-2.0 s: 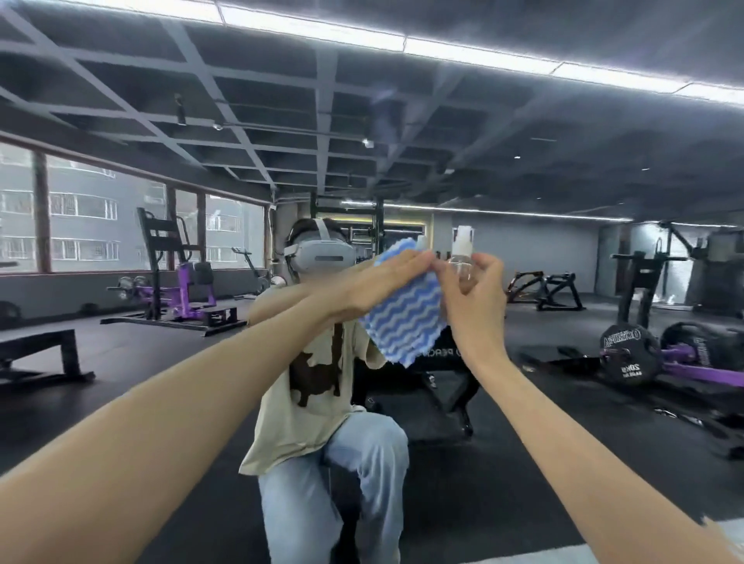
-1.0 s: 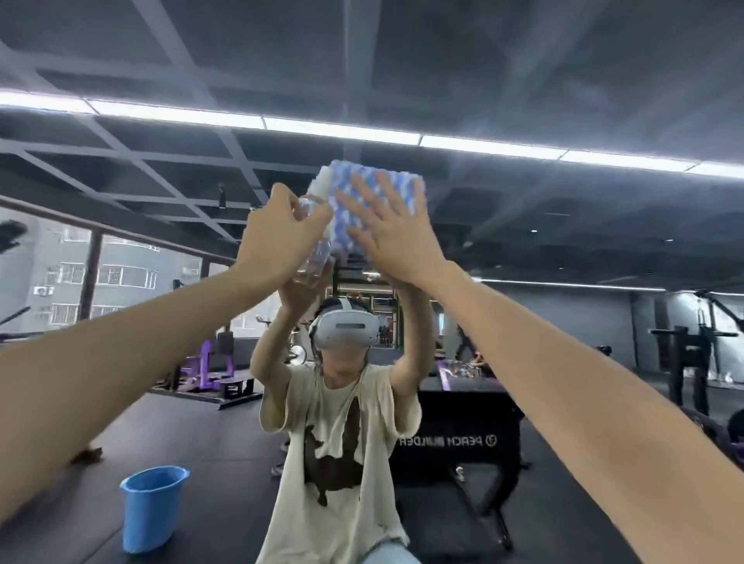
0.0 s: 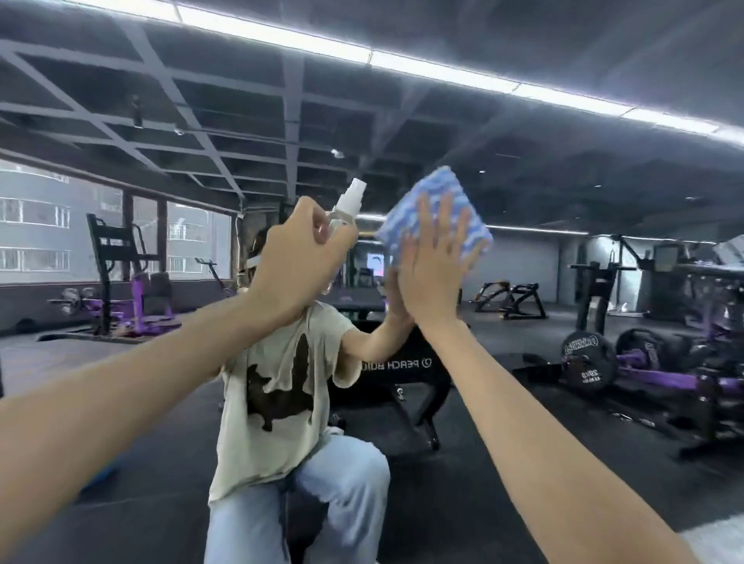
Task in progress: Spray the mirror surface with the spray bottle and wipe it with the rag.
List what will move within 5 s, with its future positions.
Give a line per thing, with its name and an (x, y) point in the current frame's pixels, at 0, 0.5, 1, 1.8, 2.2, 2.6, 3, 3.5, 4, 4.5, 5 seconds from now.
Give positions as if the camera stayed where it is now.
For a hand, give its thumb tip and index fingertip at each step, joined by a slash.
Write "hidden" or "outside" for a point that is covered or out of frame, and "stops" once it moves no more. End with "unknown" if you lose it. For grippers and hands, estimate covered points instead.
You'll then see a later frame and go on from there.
blue and white zigzag rag: (435, 223) (469, 376) (482, 439) (483, 391) (394, 518) outside outside (383, 553) (392, 507) (400, 485) (404, 465)
small clear spray bottle: (338, 227) (408, 313) (453, 365) (435, 461) (356, 523) (322, 516) (307, 503) (324, 560) outside outside outside
left hand: (352, 224)/(332, 230) (423, 309)/(404, 315) (471, 370)/(445, 369) (446, 459)/(427, 462) (373, 512)/(346, 510) (330, 505)/(312, 507) (313, 490)/(303, 505) (330, 549)/(312, 551) (328, 561)/(312, 563) outside outside
right hand: (417, 227)/(432, 194) (446, 388)/(453, 348) (467, 462)/(450, 433) (457, 416)/(454, 377) (401, 527)/(371, 527) outside outside outside (384, 497)/(367, 491) (408, 491)/(391, 470) (402, 480)/(398, 440)

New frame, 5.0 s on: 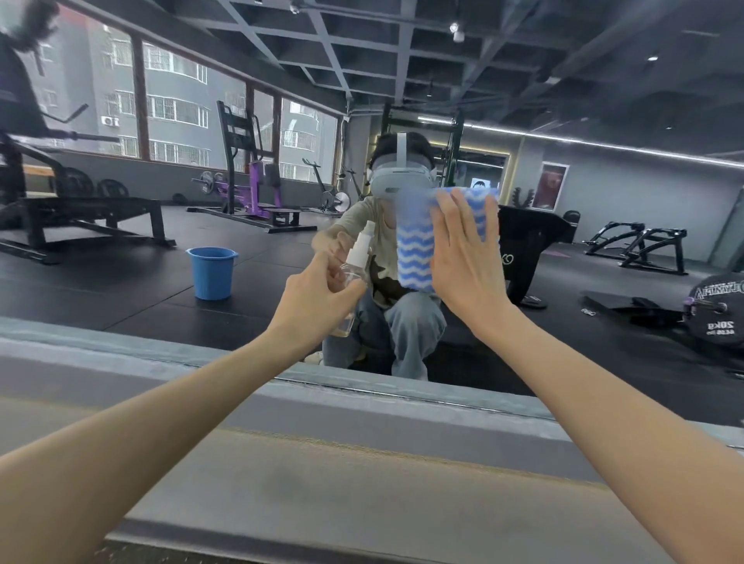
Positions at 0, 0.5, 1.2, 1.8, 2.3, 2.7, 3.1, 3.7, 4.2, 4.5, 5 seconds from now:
blue and white zigzag rag: (444, 236) (391, 244) (416, 236) outside outside outside outside outside outside outside outside
small clear spray bottle: (351, 283) (339, 259) (348, 244) outside outside outside outside outside outside outside outside
left hand: (360, 276)/(347, 276) (348, 248)/(335, 250) (362, 243)/(340, 236) outside outside outside outside outside outside outside outside
right hand: (439, 249)/(443, 212) (372, 266)/(365, 225) (402, 243)/(390, 203) outside outside outside outside outside outside outside outside

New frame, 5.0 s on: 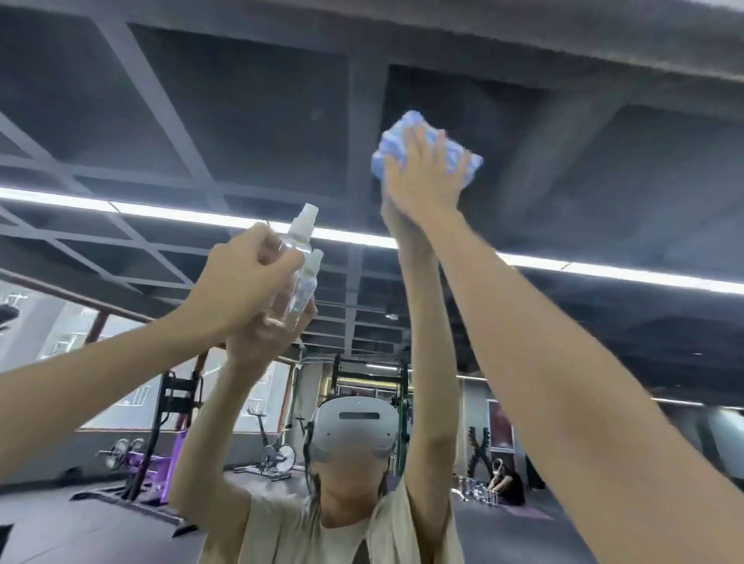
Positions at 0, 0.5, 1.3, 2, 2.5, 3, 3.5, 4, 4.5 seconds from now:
blue and white zigzag rag: (425, 158) (369, 121) (382, 214) (234, 462) (218, 502) (217, 500) outside outside outside
small clear spray bottle: (289, 263) (245, 229) (115, 308) outside outside outside outside outside outside
left hand: (299, 247)/(291, 253) (255, 213)/(241, 220) (119, 296)/(129, 308) outside outside outside outside outside outside
right hand: (364, 172)/(386, 143) (357, 112)/(365, 83) (347, 201)/(378, 177) (176, 483)/(223, 407) (176, 506)/(216, 437) (173, 505)/(212, 434) outside outside outside

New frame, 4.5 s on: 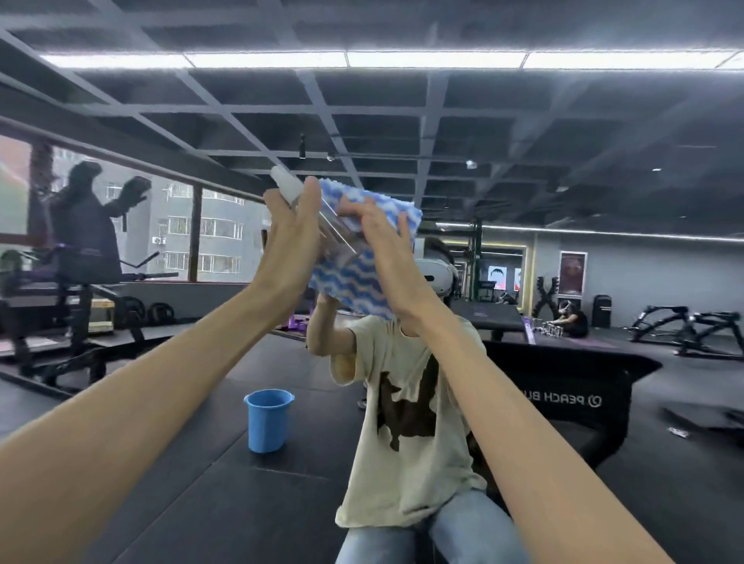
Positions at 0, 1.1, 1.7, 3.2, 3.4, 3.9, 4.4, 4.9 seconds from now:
blue and white zigzag rag: (363, 248) (409, 341) (433, 261) (690, 266) (511, 149) (434, 341) (484, 249) (428, 218)
small clear spray bottle: (316, 216) (530, 237) (631, 352) outside outside (579, 250) (613, 269) (649, 341)
left hand: (311, 169)/(309, 189) (431, 362)/(453, 307) (476, 268)/(483, 207) (726, 299)/outside (556, 137)/(536, 77) (464, 357)/(477, 301) (524, 252)/(517, 191) (462, 195)/(436, 145)
right hand: (366, 221)/(339, 216) (502, 225)/(528, 173) (601, 339)/(620, 283) outside (726, 297)/outside (560, 239)/(579, 182) (579, 250)/(613, 200) (612, 328)/(641, 285)

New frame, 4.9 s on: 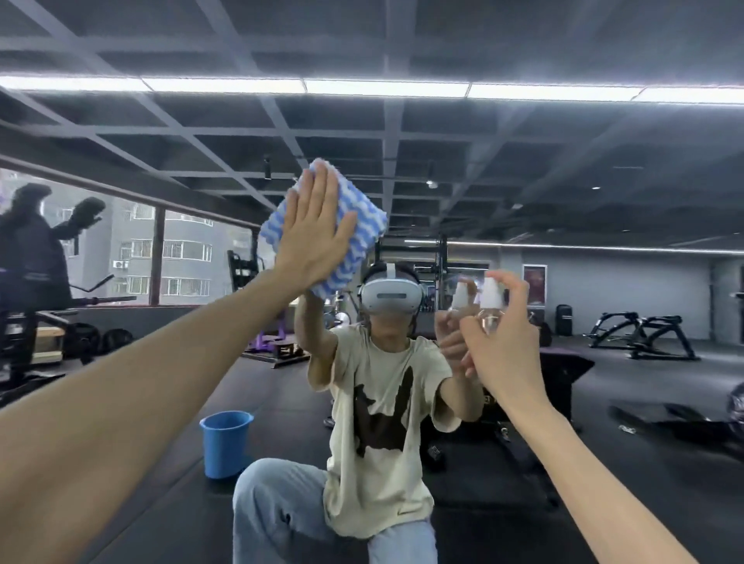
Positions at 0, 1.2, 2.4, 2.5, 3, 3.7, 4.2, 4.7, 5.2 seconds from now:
blue and white zigzag rag: (324, 228) (483, 236) outside (431, 563) (363, 506) (333, 460) (246, 459) (221, 436) (212, 476)
small clear spray bottle: (491, 323) (622, 385) outside outside (489, 519) (298, 474) (107, 516) (68, 490) (78, 444)
left hand: (351, 207)/(327, 166) (528, 243)/(515, 190) outside outside/(483, 562) (383, 533)/(410, 485) (297, 446)/(295, 427) (128, 466)/(147, 450) (93, 423)/(108, 417) (104, 388)/(123, 395)
right hand: (467, 315)/(480, 278) (591, 375)/(640, 320) outside/(546, 524) outside/(549, 521) (466, 508)/(489, 462) (304, 478)/(311, 435) (230, 495)/(203, 463) (195, 460)/(190, 413) (207, 497)/(174, 468)

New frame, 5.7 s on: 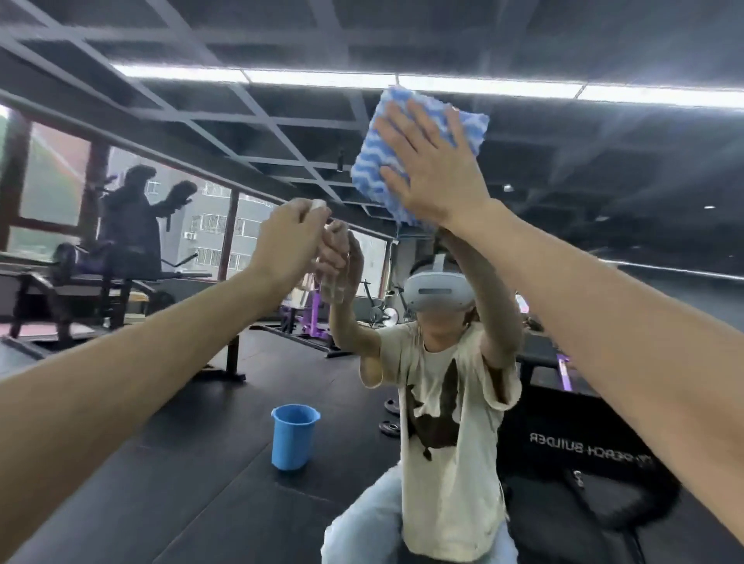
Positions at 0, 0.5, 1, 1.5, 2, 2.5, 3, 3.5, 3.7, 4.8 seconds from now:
blue and white zigzag rag: (418, 154) outside outside outside outside outside outside outside outside outside
small clear spray bottle: (307, 256) outside outside outside outside outside outside outside outside outside
left hand: (320, 207)/(336, 217) outside outside outside outside outside outside outside outside outside
right hand: (387, 164)/(385, 120) outside outside outside outside outside outside outside outside outside

